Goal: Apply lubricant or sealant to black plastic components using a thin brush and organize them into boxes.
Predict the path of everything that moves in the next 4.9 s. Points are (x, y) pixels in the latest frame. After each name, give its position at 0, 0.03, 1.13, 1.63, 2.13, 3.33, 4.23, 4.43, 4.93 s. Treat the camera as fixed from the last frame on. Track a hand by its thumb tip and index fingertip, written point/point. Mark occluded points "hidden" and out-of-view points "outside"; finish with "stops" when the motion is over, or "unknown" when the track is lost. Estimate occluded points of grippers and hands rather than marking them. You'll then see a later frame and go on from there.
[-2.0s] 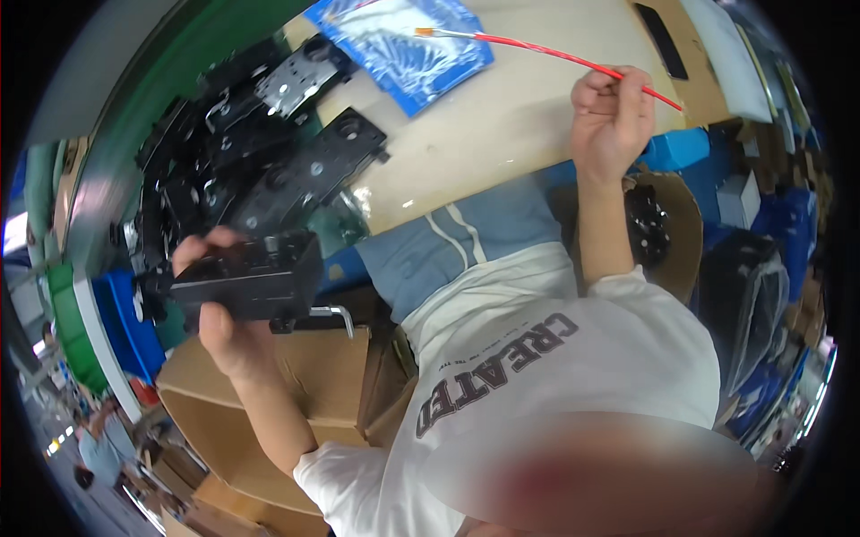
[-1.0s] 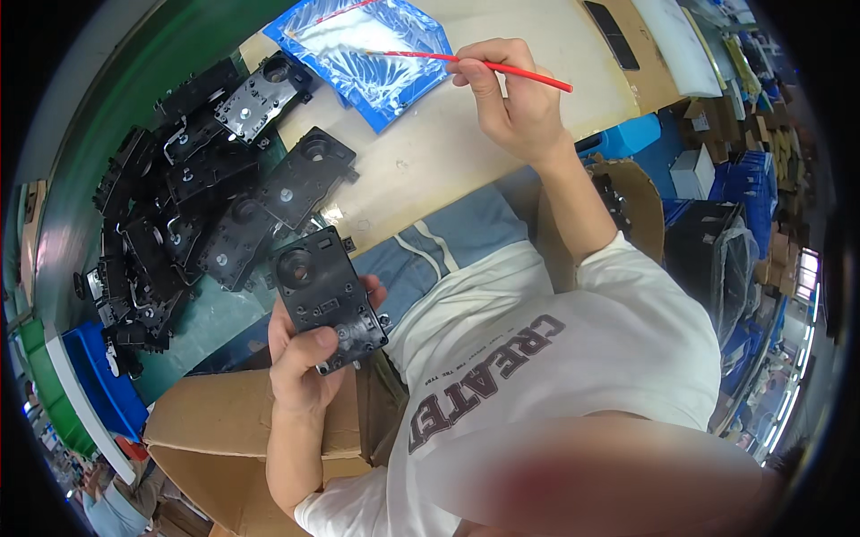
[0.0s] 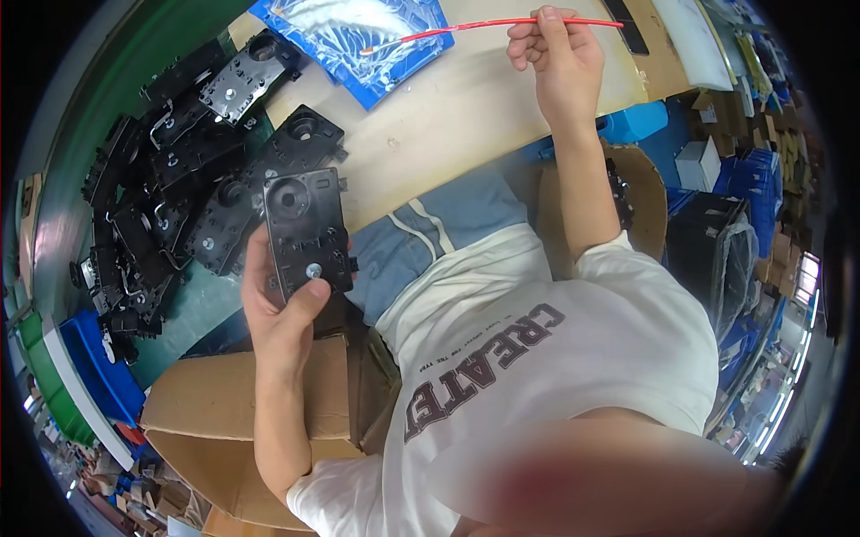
thin red brush: (490, 23) (488, 25) (462, 146) (467, 181) (459, 223) (489, 44) (510, 33) (506, 16) outside
black plastic housing: (308, 234) (306, 233) (297, 237) (302, 240) (298, 245) (73, 326) hidden hidden hidden
black plastic housing: (315, 428) (315, 428) (315, 428) (315, 428) (315, 428) (315, 428) (315, 428) (315, 428) (344, 410)
left hand: (326, 289)/(290, 216) (321, 286)/(288, 217) (297, 291)/(255, 224) (298, 297)/(260, 224) (308, 287)/(265, 223) (77, 370)/(70, 347) (176, 493)/(172, 490) (256, 458)/(256, 462) (350, 398)/(327, 401)
right hand: (537, 24)/(524, 19) (540, 25)/(527, 19) (589, 116)/(551, 103) (562, 189)/(532, 160) (479, 246)/(483, 236) (560, 45)/(544, 43) (575, 45)/(556, 41) (570, 30)/(549, 32) outside

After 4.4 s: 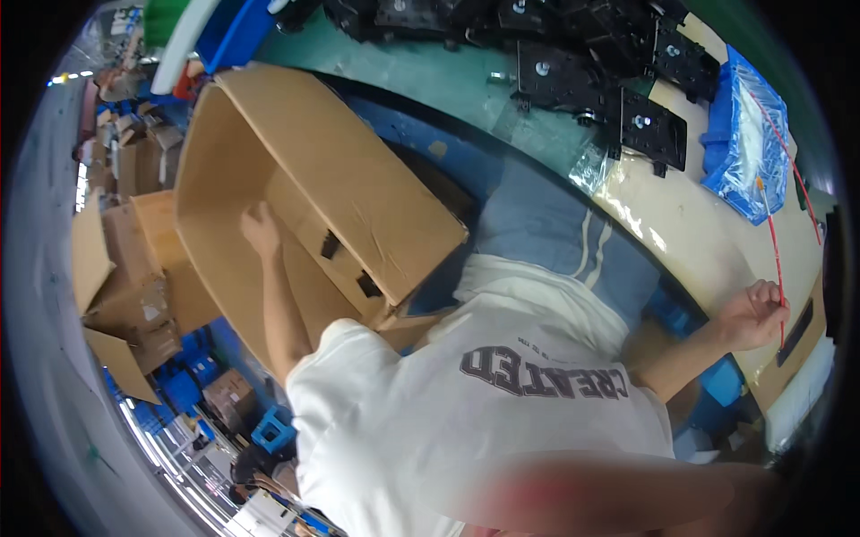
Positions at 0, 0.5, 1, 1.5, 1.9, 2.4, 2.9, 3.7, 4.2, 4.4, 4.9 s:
thin red brush: (777, 255) (806, 243) (803, 242) (783, 279) (792, 297) (778, 250) (777, 246) (767, 272) (741, 283) (742, 297) (728, 328)
black plastic housing: (329, 244) (368, 262) (317, 241) (182, 140) (593, 217) (717, 277) (707, 251) (710, 230) (700, 212) stops
left hand: (252, 203)/(245, 206) (371, 258)/(353, 237) (310, 242)/(308, 236) (149, 185)/(172, 129) (516, 127)/(552, 137) (598, 242)/(629, 179) (610, 221)/(630, 162) (607, 207)/(635, 135) (586, 194)/(629, 116) (592, 198)/(630, 117) (594, 201)/(632, 118)
right hand: (782, 307)/(777, 293) (815, 310)/(807, 290) (813, 308)/(805, 292) (789, 348)/(791, 331) (793, 339)/(797, 324) (773, 243)/(780, 236) (785, 254)/(785, 244) (792, 319)/(788, 300) (777, 352)/(773, 327) (766, 360)/(764, 333) (724, 356)/(731, 355)

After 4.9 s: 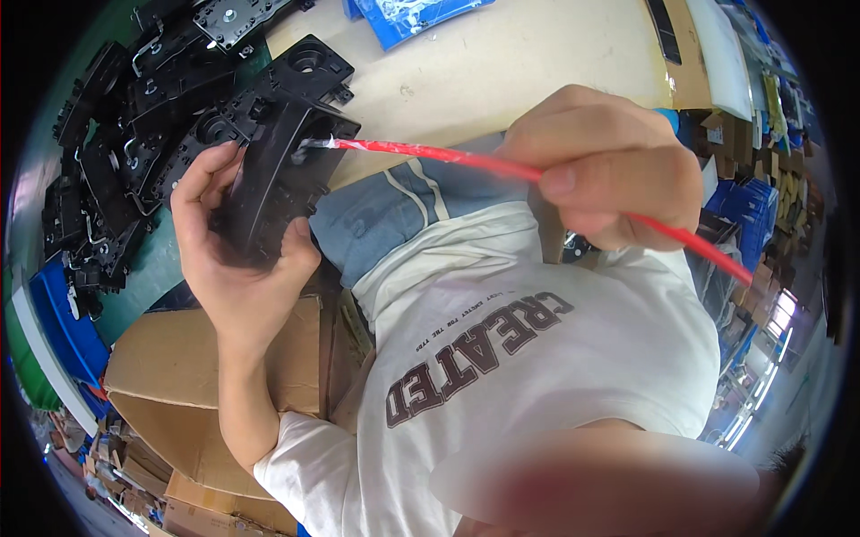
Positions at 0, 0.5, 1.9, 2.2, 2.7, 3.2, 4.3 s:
thin red brush: (517, 170) (499, 189) (546, 10) outside outside outside outside
black plastic housing: (279, 177) (293, 183) (144, 54) hidden hidden hidden (148, 60)
black plastic housing: hidden hidden hidden hidden (318, 356) (316, 348) (113, 387)
left hand: (297, 225)/(228, 143) (303, 227)/(243, 142) (101, 73)/(95, 67) (38, 247)/(32, 239) (273, 388)/(269, 384) (330, 359)/(309, 339) (102, 452)/(79, 337)
right hand: (556, 205)/(560, 196) (531, 203)/(541, 197) (600, 33)/(588, 26) (611, 32)/(599, 26) outside outside outside

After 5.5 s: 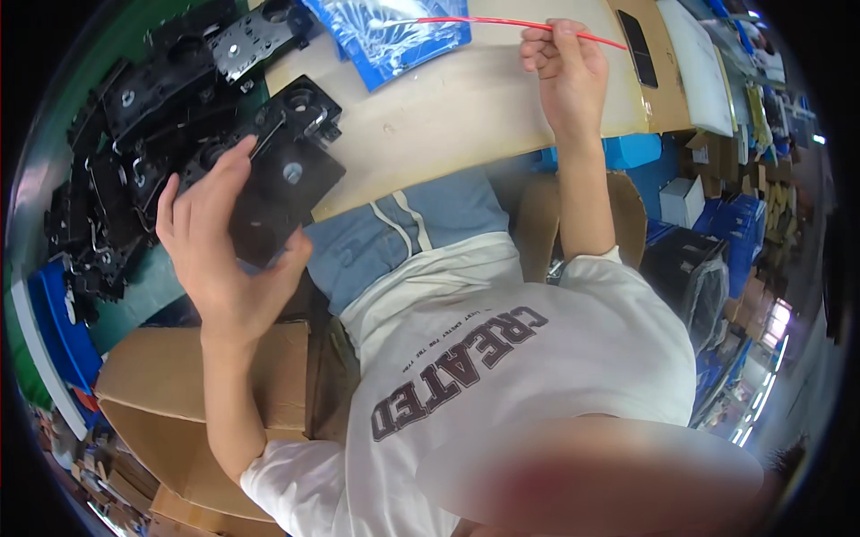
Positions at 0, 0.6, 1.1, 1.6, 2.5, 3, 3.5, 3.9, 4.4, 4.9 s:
thin red brush: (504, 21) (502, 30) (537, 10) (522, 8) (491, 48) (469, 92) (481, 132) (472, 178) (490, 168) (460, 202)
black plastic housing: (279, 195) (264, 188) (155, 266) (160, 238) (232, 153) (243, 160) (242, 163) (242, 164) (243, 162) (250, 163)
left hand: (275, 228)/(250, 163) (264, 224)/(221, 184) (150, 310)/(108, 182) (112, 269)/(132, 179) (229, 215)/(184, 171) (241, 229)/(184, 179) (235, 227)/(187, 178) (239, 223)/(185, 182) (235, 225)/(185, 185) (255, 221)/(186, 184)
right hand: (554, 23)/(538, 19) (592, 42)/(567, 35) (600, 37)/(581, 30) (593, 35)/(572, 26) (622, 67)/(594, 53) (588, 102)/(565, 79) (526, 155)/(528, 142) (515, 210)/(508, 208) (502, 198)/(506, 199) (486, 221)/(482, 239)

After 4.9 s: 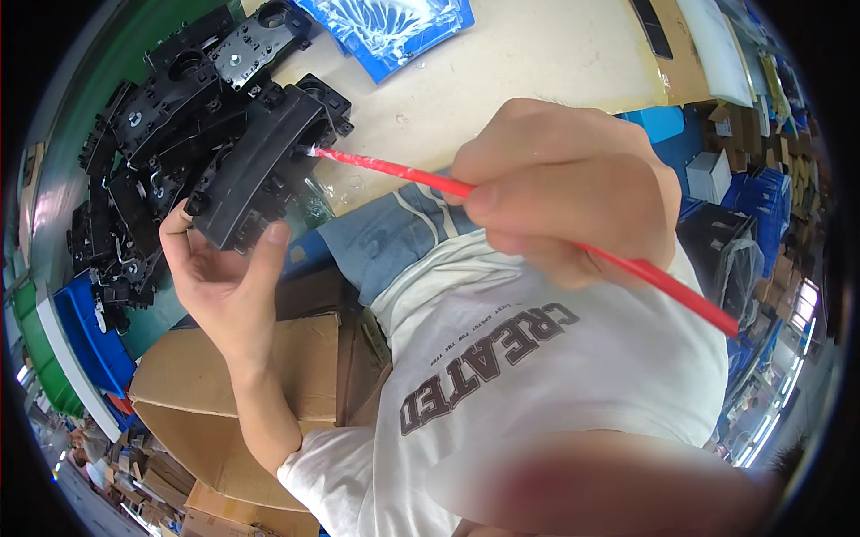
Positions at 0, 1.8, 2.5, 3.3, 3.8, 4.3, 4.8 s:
thin red brush: (464, 191) outside outside outside outside outside outside
black plastic housing: (259, 168) (94, 315) (100, 303) (101, 298) hidden hidden hidden
black plastic housing: hidden hidden hidden hidden (342, 405) (347, 394) (286, 424)
left hand: (271, 222)/(199, 194) (83, 326)/(86, 312) (93, 322)/(96, 310) (94, 314)/(98, 298) (156, 451)/(151, 446) (368, 391)/(344, 378) (309, 423)/(288, 416)
right hand: (494, 208)/(489, 228) (606, 27)/(584, 16) (590, 16)/(567, 7) (577, 2)/outside outside outside (609, 1)/outside

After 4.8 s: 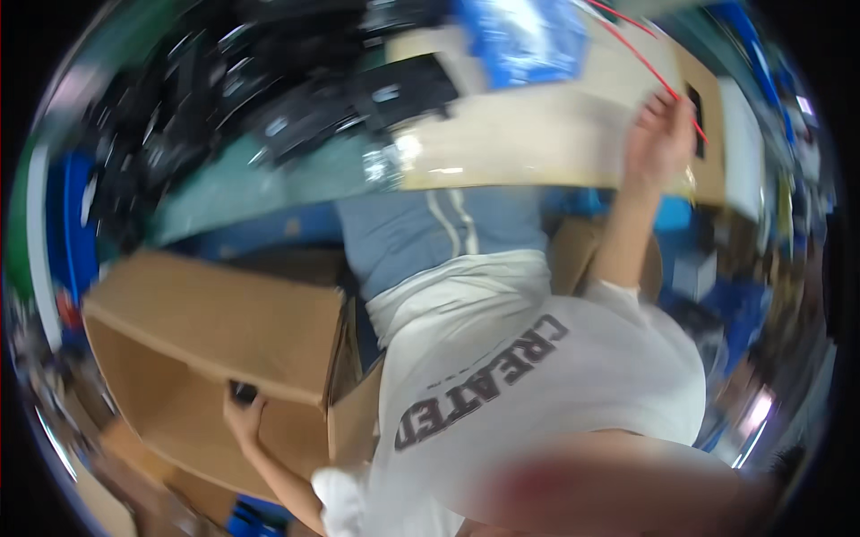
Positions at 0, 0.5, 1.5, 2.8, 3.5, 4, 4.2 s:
thin red brush: (648, 64) (619, 71) (628, 66) (619, 54) (576, 68) (546, 118) (539, 133)
black plastic housing: (243, 392) (126, 382) (429, 134) (124, 173) (231, 113) (259, 105) (270, 98)
left hand: (259, 398)/(240, 384) (145, 333)/(78, 316) (349, 174)/(344, 91) (85, 195)/(126, 111) (189, 140)/(204, 97) (230, 139)/(207, 101) (228, 141)/(214, 103)
right hand: (683, 103)/(674, 91) (627, 81)/(623, 72) (660, 79)/(646, 73) (670, 103)/(659, 89) (664, 104)/(649, 90) (666, 170)/(650, 146) (637, 188)/(631, 161)

